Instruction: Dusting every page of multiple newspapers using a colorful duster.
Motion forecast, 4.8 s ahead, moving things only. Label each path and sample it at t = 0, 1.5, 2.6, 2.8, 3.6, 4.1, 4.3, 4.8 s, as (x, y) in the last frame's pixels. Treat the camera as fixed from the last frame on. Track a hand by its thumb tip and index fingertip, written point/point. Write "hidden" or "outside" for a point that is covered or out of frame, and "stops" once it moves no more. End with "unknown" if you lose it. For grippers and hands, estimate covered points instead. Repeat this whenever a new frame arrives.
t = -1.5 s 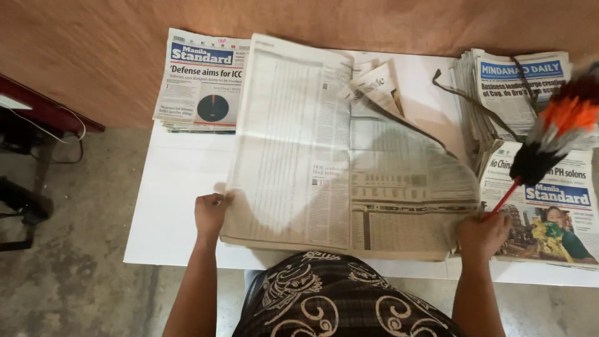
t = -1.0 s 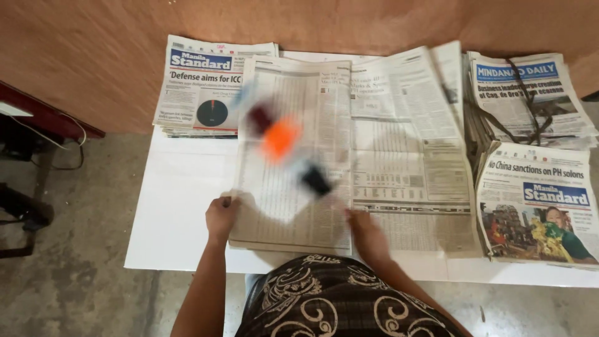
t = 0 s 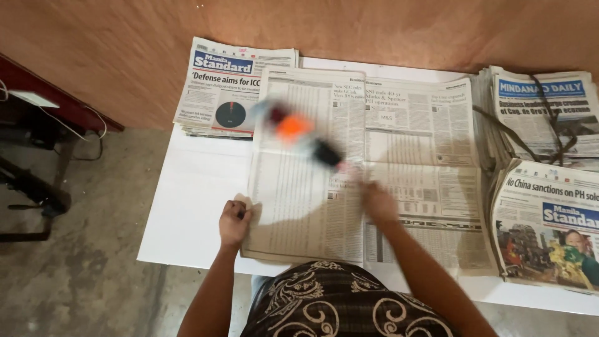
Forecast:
multicolored duster with red handle: (305, 138) (314, 210) (479, 128) (459, 152) (329, 150) (330, 164) (384, 160) (412, 158)
Manila Bulletin newspaper with EDSA headline: (363, 168) (361, 164) (359, 164) (359, 166) (331, 165) (327, 167) (322, 166) (334, 167)
left hand: (251, 212)/(245, 216) (251, 210)/(248, 216) (246, 212)/(243, 217) (247, 212)/(244, 217) (299, 210)/(301, 194) (349, 196)/(345, 191) (347, 200)/(348, 185) (345, 210)/(359, 193)
right hand: (368, 194)/(365, 194) (388, 263)/(381, 247) (453, 207)/(463, 201) (440, 224)/(461, 232) (384, 217)/(381, 217) (361, 247)/(360, 221) (369, 249)/(368, 233) (383, 234)/(392, 245)

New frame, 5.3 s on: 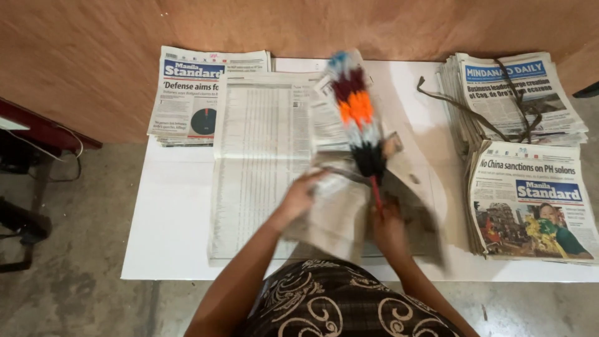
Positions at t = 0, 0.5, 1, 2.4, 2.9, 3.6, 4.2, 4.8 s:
multicolored duster with red handle: (360, 124) (420, 118) (256, 190) (296, 229) (422, 156) (442, 150) (313, 129) (380, 100)
Manila Bulletin newspaper with EDSA headline: (314, 164) (332, 159) (333, 162) (333, 161) (331, 162) (335, 159) (300, 166) (279, 161)
left hand: (313, 196)/(330, 173) (233, 208)/(233, 199) (238, 210)/(221, 195) (221, 206)/(217, 193) (227, 211)/(224, 196) (247, 210)/(241, 197) (296, 194)/(286, 170) (244, 185)/(223, 170)
right hand: (372, 211)/(377, 201) (408, 190)/(414, 188) (326, 225)/(322, 217) (369, 257)/(359, 241) (436, 234)/(434, 218) (418, 220)/(434, 224) (342, 224)/(348, 199) (369, 205)/(362, 207)

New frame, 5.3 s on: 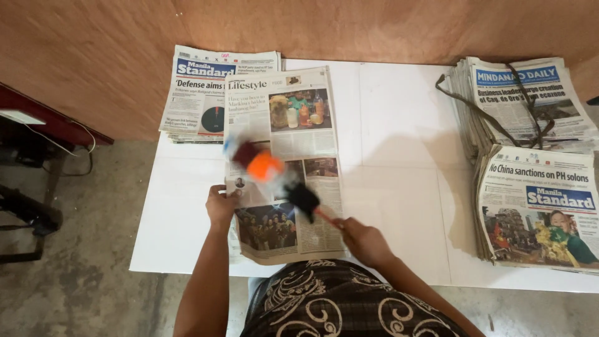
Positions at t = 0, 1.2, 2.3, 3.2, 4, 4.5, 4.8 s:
multicolored duster with red handle: (278, 178) (323, 157) (366, 87) (307, 97) (549, 56) (358, 132) (399, 103)
Manila Bulletin newspaper with EDSA headline: (285, 164) (305, 159) (316, 163) (319, 161) (329, 159) (332, 160) (332, 163)
left hand: (239, 193)/(226, 189) (267, 192)/(263, 188) (290, 191)/(281, 191) (230, 200)/(227, 201) (237, 204)/(227, 204) stops
right hand: (346, 231)/(337, 220) (381, 221)/(373, 205) (372, 194)/(371, 183) (402, 209)/(394, 194) (464, 202)/(449, 214) (389, 206)/(387, 206) (398, 191)/(393, 187)

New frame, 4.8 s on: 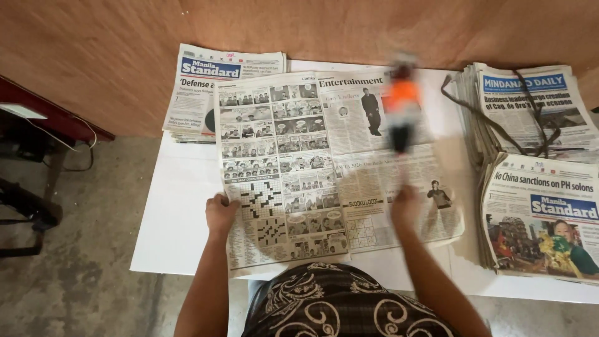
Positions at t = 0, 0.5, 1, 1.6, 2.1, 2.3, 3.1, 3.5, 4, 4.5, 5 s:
multicolored duster with red handle: (402, 108) (370, 145) (320, 194) (448, 135) (454, 82) (330, 138) (324, 177) (421, 156) (538, 102) (283, 203) (388, 151)
Manila Bulletin newspaper with EDSA headline: (334, 167) (336, 168) (332, 166) (288, 169) (338, 156) (335, 169) (336, 164) (336, 153) (325, 123) (306, 182) (309, 196)
left hand: (241, 206)/(230, 206) (242, 205)/(230, 206) (231, 198)/(228, 199) (238, 158)/(219, 116) (305, 179)/(301, 163) (305, 194)/(290, 168) (300, 183)/(284, 146) (299, 149)/(294, 140) (317, 178)/(313, 174) (263, 231)/(252, 229) (267, 234)/(259, 231)
right hand: (400, 196)/(396, 191) (397, 221)/(393, 203) (383, 253)/(374, 232) (433, 226)/(441, 210) (428, 206)/(435, 196) (380, 213)/(374, 211) (372, 242)/(364, 222) (431, 236)/(434, 220) (471, 220)/(489, 205) (355, 245)/(345, 231) (385, 230)/(389, 239)

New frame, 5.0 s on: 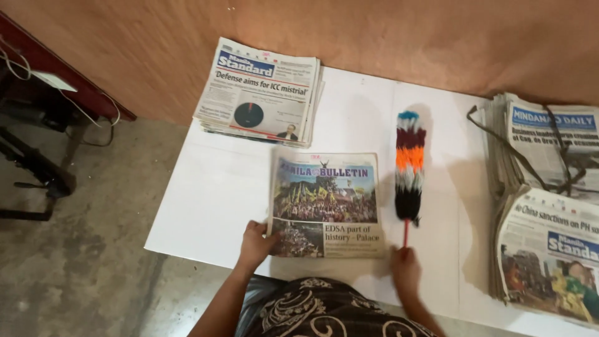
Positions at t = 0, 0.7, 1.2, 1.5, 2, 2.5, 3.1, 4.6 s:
multicolored duster with red handle: (409, 171) (362, 83) (308, 104) (312, 97) (343, 130) (515, 252) outside (570, 213)
Manila Bulletin newspaper with EDSA headline: (327, 205) (263, 100) (267, 104) (269, 106) (267, 97) stops
Manila Standard newspaper with China sanctions headline: (556, 255) (556, 255) (556, 255) (556, 255) (556, 255) (556, 255) (577, 264) (499, 242)
left hand: (279, 236)/(272, 232) (212, 136)/(207, 128) (233, 163)/(232, 115) (231, 152)/(226, 112) (272, 185)/(275, 154) (428, 265)/(438, 246) (509, 309)/(531, 293) (446, 264)/(425, 246)
right hand: (395, 249)/(398, 258) (322, 172)/(327, 160) (297, 172)/(308, 176) (302, 169)/(311, 171) (326, 207)/(316, 212) outside/(461, 329) outside (536, 296)/(541, 287)

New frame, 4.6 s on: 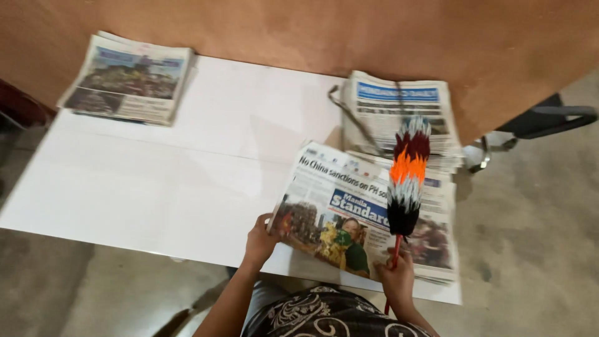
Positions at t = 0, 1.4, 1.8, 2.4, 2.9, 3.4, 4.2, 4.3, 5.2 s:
multicolored duster with red handle: (406, 183) (299, 160) (287, 116) (272, 158) (235, 150) (206, 145) (250, 147) (281, 146) (301, 195)
Manila Standard newspaper with China sanctions headline: (339, 212) (277, 190) (260, 136) (275, 165) (276, 166) (275, 166) (280, 164) (275, 163) (270, 156)
left hand: (283, 232)/(271, 218) (203, 191)/(204, 187) (171, 145)/(176, 147) (220, 168)/(213, 143) (222, 192)/(225, 166) (220, 188)/(222, 167) (224, 191)/(225, 163) (224, 189)/(225, 163) (224, 183)/(222, 156)
right hand: (376, 264)/(385, 255) (299, 221)/(303, 216) (264, 206)/(259, 199) (272, 223)/(272, 221) (266, 201)/(261, 183) (244, 196)/(241, 181) (276, 205)/(282, 200) (296, 210)/(301, 200) (305, 271)/(309, 247)

